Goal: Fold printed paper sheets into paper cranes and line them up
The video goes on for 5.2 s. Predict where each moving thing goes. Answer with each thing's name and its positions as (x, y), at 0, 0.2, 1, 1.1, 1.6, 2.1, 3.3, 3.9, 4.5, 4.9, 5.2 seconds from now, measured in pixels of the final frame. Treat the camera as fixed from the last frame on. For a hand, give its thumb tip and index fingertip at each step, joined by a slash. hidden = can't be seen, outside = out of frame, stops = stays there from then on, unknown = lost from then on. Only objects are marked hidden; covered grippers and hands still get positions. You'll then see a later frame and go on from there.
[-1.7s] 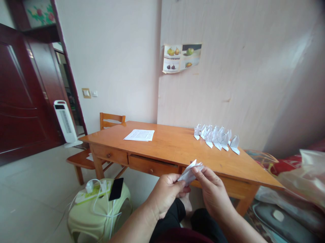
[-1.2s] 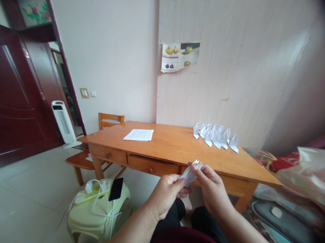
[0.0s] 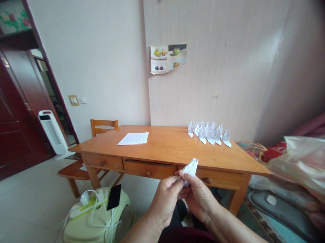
folded printed paper crane: (190, 171) (190, 171) (190, 172) (189, 172) (178, 175) (163, 167) (155, 174) (156, 176) (160, 191) (160, 196) (160, 201)
left hand: (187, 177)/(191, 178) (187, 177)/(192, 178) (188, 180)/(191, 180) (187, 179)/(190, 180) (175, 181)/(178, 182) (161, 178)/(161, 177) (152, 178)/(153, 188) (152, 180)/(151, 193) (156, 178)/(156, 177) (158, 181)/(159, 187) (158, 182)/(158, 190)
right hand: (181, 173)/(181, 174) (182, 172)/(181, 174) (184, 170)/(182, 171) (184, 169)/(182, 171) (189, 156)/(186, 157) (165, 177)/(160, 178) (167, 171)/(165, 176) (160, 190)/(151, 183) (165, 181)/(162, 185) (164, 182)/(162, 187) (162, 183)/(163, 191)

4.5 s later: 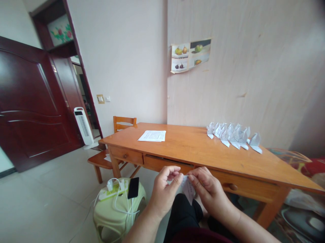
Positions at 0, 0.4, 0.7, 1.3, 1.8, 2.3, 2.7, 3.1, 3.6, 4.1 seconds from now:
folded printed paper crane: (187, 188) (186, 192) (186, 197) (186, 198) (189, 200) (187, 197) (191, 202) (190, 199) (187, 197) (185, 193)
left hand: (183, 174)/(181, 173) (184, 178)/(185, 184) (184, 179)/(183, 186) (185, 178)/(184, 184) (186, 180)/(187, 184) (185, 178)/(184, 184) (189, 180)/(188, 185) (189, 178)/(186, 183) (188, 177)/(185, 183) (186, 175)/(183, 181)
right hand: (191, 178)/(188, 182) (189, 179)/(187, 184) (188, 181)/(188, 188) (189, 178)/(191, 188) (189, 180)/(192, 189) (189, 180)/(192, 190) (191, 180)/(195, 191) (190, 182)/(195, 194) (187, 183)/(195, 195) (185, 186)/(195, 195)

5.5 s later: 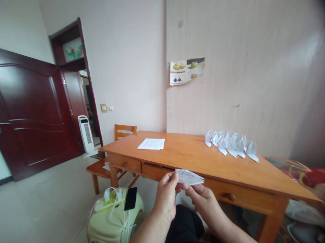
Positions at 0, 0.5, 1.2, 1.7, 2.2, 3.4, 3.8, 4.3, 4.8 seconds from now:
folded printed paper crane: (188, 178) (191, 175) (197, 178) (202, 182) (195, 176) (195, 175) (193, 175) (193, 183) (196, 191)
left hand: (179, 173)/(179, 175) (193, 186)/(191, 185) (198, 190)/(195, 190) (202, 193)/(201, 196) (196, 187)/(194, 187) (188, 182)/(194, 184) (187, 186)/(190, 186) (187, 187)/(189, 183) (194, 191)/(196, 187)
right hand: (185, 186)/(182, 191) (197, 178)/(193, 183) (204, 175)/(201, 183) (204, 174)/(202, 182) (210, 171)/(204, 172) (201, 183)/(205, 185) (200, 189)/(202, 191) (201, 190)/(202, 199) (198, 192)/(198, 187)

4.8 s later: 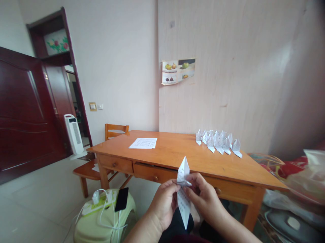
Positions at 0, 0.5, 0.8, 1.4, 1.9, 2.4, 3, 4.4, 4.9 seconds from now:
folded printed paper crane: (183, 187) (183, 187) (188, 178) (195, 155) (194, 157) (194, 157) (195, 156) stops
left hand: (182, 187)/(184, 184) (185, 189)/(184, 176) (183, 179)/(181, 172) (182, 150)/(182, 149) (184, 148)/(184, 147) (190, 154)/(192, 148) (196, 157)/(192, 151) (196, 157)/(195, 148) (197, 156)/(194, 145)
right hand: (185, 188)/(186, 183) (186, 188)/(183, 186) (190, 177)/(188, 179) (196, 153)/(198, 155) (203, 156)/(199, 154) (201, 146)/(197, 145) (202, 148)/(197, 144) (205, 152)/(198, 149) (203, 150)/(198, 147)

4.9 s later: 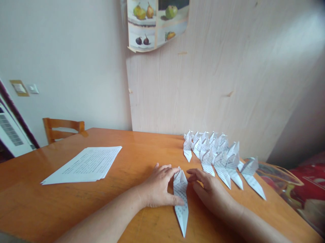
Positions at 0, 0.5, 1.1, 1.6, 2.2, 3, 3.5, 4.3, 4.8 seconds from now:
left hand: (185, 209)/(180, 170) (181, 213)/(181, 175) (184, 197)/(180, 168) (181, 185)/(183, 174) (180, 182)/(184, 177) (179, 181)/(184, 178) (180, 181)/(183, 179) (179, 181)/(183, 180) (182, 184)/(180, 182)
right hand: (197, 184)/(187, 175) (198, 186)/(186, 172) (196, 183)/(187, 172) (194, 180)/(187, 174) (193, 180)/(186, 176) (192, 182)/(185, 178) (192, 182)/(185, 179) (190, 184)/(184, 181) (191, 182)/(190, 186)

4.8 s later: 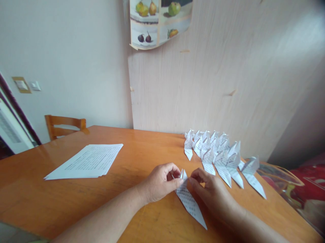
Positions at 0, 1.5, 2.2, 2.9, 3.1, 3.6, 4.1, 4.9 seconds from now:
right hand: (192, 180)/(191, 184) (188, 182)/(183, 183) (187, 179)/(183, 182) (185, 175)/(184, 180) (183, 178)/(183, 182) (186, 180)/(190, 187) (187, 183)/(190, 191) (189, 181)/(189, 188)

